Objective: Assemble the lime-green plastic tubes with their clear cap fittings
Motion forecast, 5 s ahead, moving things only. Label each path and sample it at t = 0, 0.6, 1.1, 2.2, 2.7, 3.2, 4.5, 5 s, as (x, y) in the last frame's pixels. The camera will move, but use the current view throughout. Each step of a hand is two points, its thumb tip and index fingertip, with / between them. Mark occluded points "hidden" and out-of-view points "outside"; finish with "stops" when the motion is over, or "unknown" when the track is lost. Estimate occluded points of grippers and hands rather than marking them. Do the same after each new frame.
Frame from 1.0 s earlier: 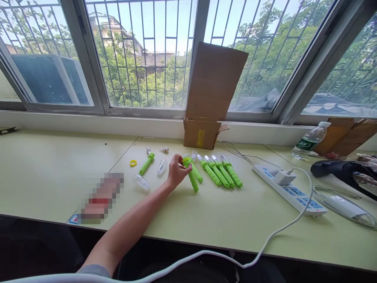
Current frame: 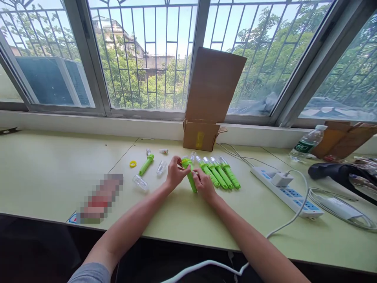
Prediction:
right hand: (192, 173)/(191, 175) (187, 180)/(188, 180) (186, 180)/(189, 184) (189, 179)/(193, 184) (187, 182)/(191, 184) stops

